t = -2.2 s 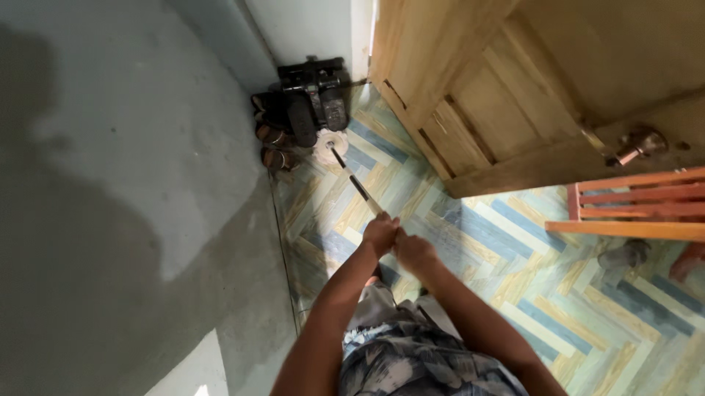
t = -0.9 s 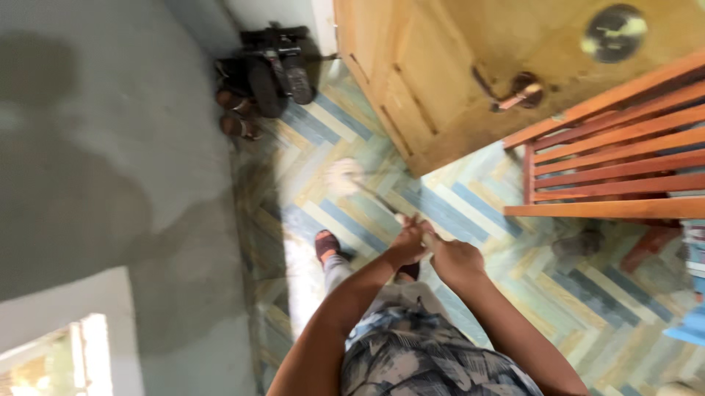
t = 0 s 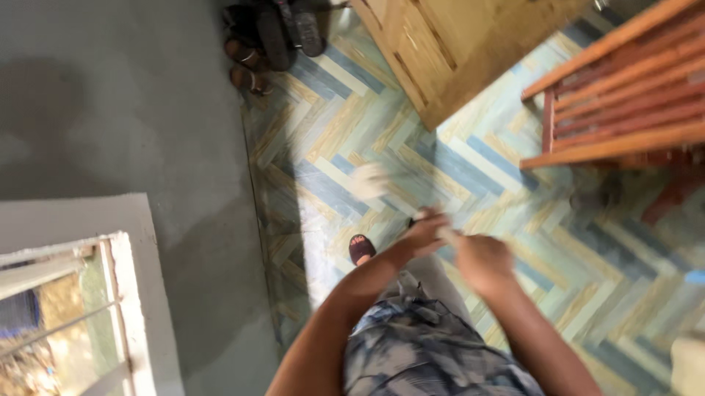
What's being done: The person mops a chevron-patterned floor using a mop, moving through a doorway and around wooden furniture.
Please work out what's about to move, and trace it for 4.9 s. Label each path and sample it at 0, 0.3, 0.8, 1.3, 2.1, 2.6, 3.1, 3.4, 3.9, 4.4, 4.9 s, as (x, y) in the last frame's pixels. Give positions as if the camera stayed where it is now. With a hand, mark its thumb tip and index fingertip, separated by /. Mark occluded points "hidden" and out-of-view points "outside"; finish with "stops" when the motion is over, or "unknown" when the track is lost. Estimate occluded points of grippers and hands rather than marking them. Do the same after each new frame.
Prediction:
spin mop with round white head: (391, 198) (407, 214) (347, 263) (472, 290) (446, 327) (319, 349) (444, 348) (354, 341) (339, 330) (334, 310) (313, 312)
left hand: (443, 241)/(446, 227) (427, 253)/(431, 241) (402, 281)/(398, 264) (484, 319)/(486, 305) (464, 355)/(466, 342) (372, 362)/(367, 352) (463, 375)/(462, 362) (397, 359)/(394, 338) (390, 367)/(387, 338) (374, 355)/(379, 326) (357, 342)/(355, 328)
right hand: (457, 254)/(451, 241) (436, 279)/(428, 263) (408, 302)/(399, 295) (514, 373)/(505, 348) outside outside outside outside/(402, 387) outside/(381, 370) (374, 395)/(366, 364) (363, 383)/(357, 363)

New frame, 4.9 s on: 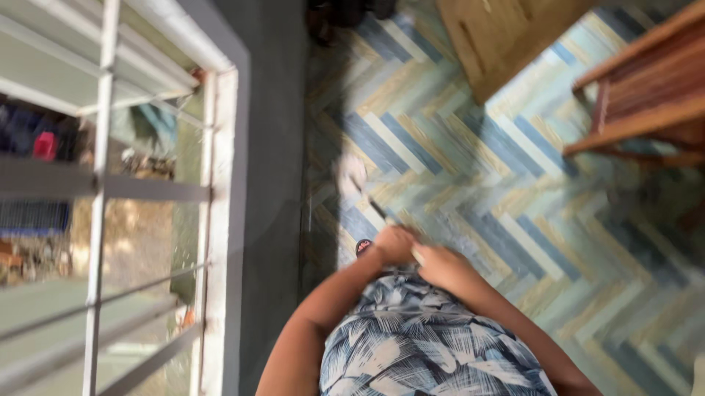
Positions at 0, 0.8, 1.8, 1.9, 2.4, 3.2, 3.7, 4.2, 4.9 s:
spin mop with round white head: (374, 206) (382, 255) (466, 363) (446, 374) (491, 325) (432, 245) (456, 212) (421, 247) (394, 361)
left hand: (408, 249)/(406, 239) (452, 240)/(438, 233) (521, 340)/(499, 331) (507, 349)/(479, 341) (550, 321)/(527, 303) (505, 247)/(476, 230) (516, 206)/(504, 197) (477, 252)/(470, 246) (458, 331)/(442, 324)
right hand: (423, 264)/(416, 249) (473, 250)/(450, 243) (548, 363)/(525, 351) (522, 367)/(499, 356) (576, 340)/(552, 325) (512, 255)/(491, 241) (541, 217)/(517, 202) (497, 263)/(479, 249) (464, 353)/(457, 340)

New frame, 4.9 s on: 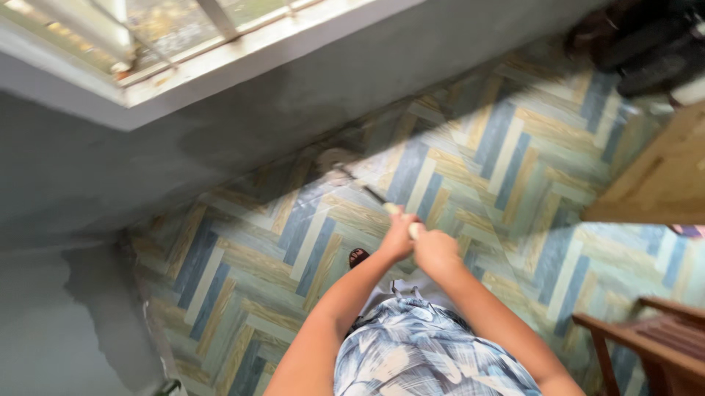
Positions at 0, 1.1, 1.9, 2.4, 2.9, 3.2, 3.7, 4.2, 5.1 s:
spin mop with round white head: (370, 192) (479, 212) (415, 276) (571, 213) outside outside outside (610, 226) (336, 291)
wooden panel door: (661, 181) (661, 181) (661, 181) (661, 181) (661, 181) outside (704, 98) (590, 66) (590, 66)
left hand: (422, 239)/(421, 223) (517, 256)/(516, 246) (473, 291)/(462, 280) (590, 253)/(589, 246) outside outside outside (633, 253)/(637, 242) (400, 272)/(368, 261)
right hand: (419, 242)/(423, 234) (523, 272)/(525, 259) (476, 299)/(470, 288) (600, 268)/(601, 254) outside outside outside (694, 259)/(654, 235) (406, 292)/(387, 284)

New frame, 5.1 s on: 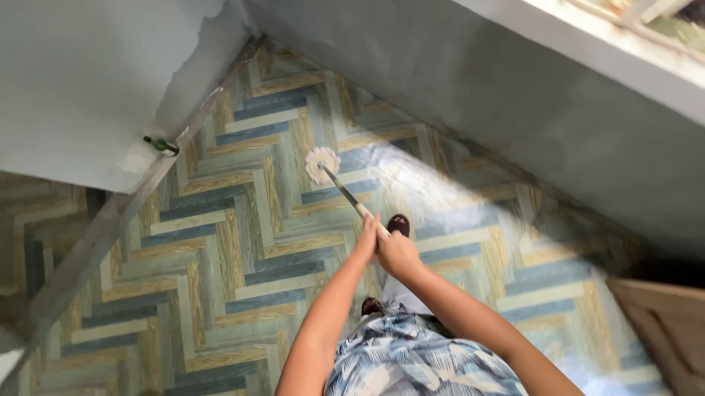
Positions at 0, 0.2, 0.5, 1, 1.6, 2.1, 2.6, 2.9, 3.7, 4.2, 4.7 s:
spin mop with round white head: (346, 194) (353, 161) (366, 137) (373, 85) (319, 45) (419, 80) (368, 73) (462, 108) (323, 89) (386, 152) (287, 120)
left hand: (392, 238)/(384, 206) (404, 210)/(398, 179) (406, 189)/(401, 166) (412, 141)/(413, 121) (345, 104)/(352, 85) (439, 142)/(442, 135) (401, 129)/(408, 111) (469, 169)/(472, 161) (338, 149)/(351, 138) (355, 205)/(367, 198) (303, 183)/(318, 161)
right hand: (385, 247)/(380, 228) (398, 210)/(396, 198) (402, 180)/(401, 169) (409, 118)/(406, 114) (341, 87)/(336, 78) (437, 120)/(441, 113) (397, 120)/(396, 122) (476, 140)/(475, 138) (330, 140)/(332, 133) (344, 196)/(351, 194) (291, 183)/(293, 170)

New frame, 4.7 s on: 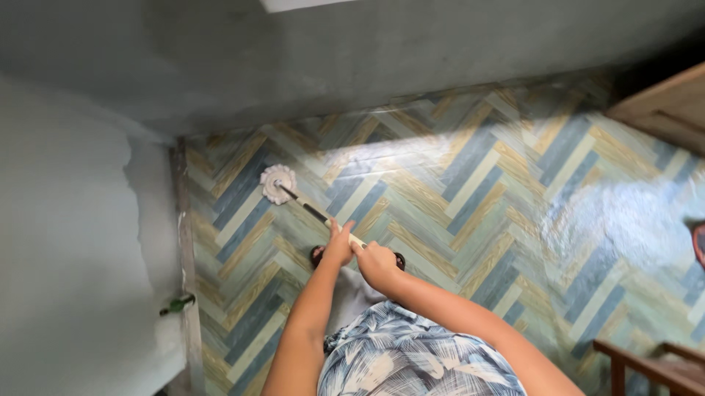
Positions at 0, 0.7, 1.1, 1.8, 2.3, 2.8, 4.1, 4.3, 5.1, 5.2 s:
spin mop with round white head: (310, 209) (239, 188) (202, 199) (162, 197) (182, 247) (185, 232) (276, 293) (270, 302) (305, 366) (323, 376)
left hand: (362, 247)/(358, 219) (289, 241)/(285, 215) (249, 251)/(250, 224) (217, 244)/(214, 221) (244, 287)/(238, 265) (260, 252)/(244, 229) (317, 345)/(318, 325) (304, 351)/(303, 337) outside/(342, 384) outside
right hand: (366, 260)/(356, 247) (280, 250)/(271, 228) (236, 262)/(231, 241) (206, 249)/(204, 234) (225, 295)/(210, 274) (243, 269)/(237, 253) (290, 384)/(294, 361) (274, 392)/(279, 375) outside outside

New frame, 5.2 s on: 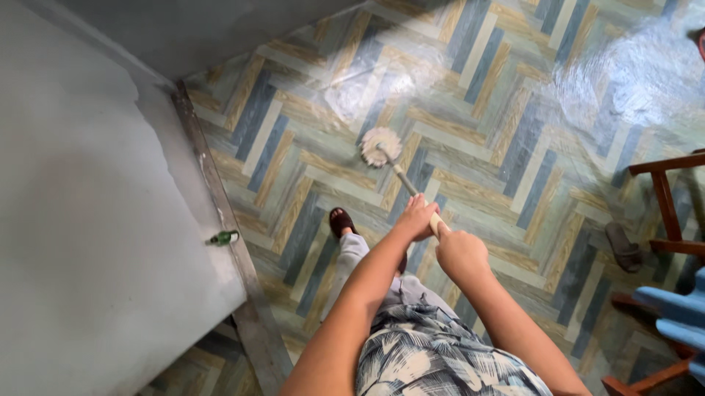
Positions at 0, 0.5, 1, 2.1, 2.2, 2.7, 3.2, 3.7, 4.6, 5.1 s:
spin mop with round white head: (405, 181) (287, 242) (301, 285) (223, 239) (222, 231) (257, 237) (257, 247) (262, 207) (339, 176) (405, 235)
left hand: (439, 227)/(434, 209) (342, 264)/(331, 249) (348, 322)/(342, 306) (278, 280)/(253, 253) (282, 276)/(251, 248) (298, 275)/(290, 248) (289, 310)/(303, 291) (291, 252)/(297, 242) (353, 234)/(359, 214) (398, 313)/(413, 293)
right hand: (442, 247)/(441, 230) (349, 285)/(336, 272) (344, 363)/(332, 329) (271, 288)/(270, 270) (274, 274)/(274, 256) (288, 301)/(286, 281) (273, 325)/(272, 311) (276, 272)/(276, 257) (355, 237)/(356, 221) (418, 317)/(421, 293)

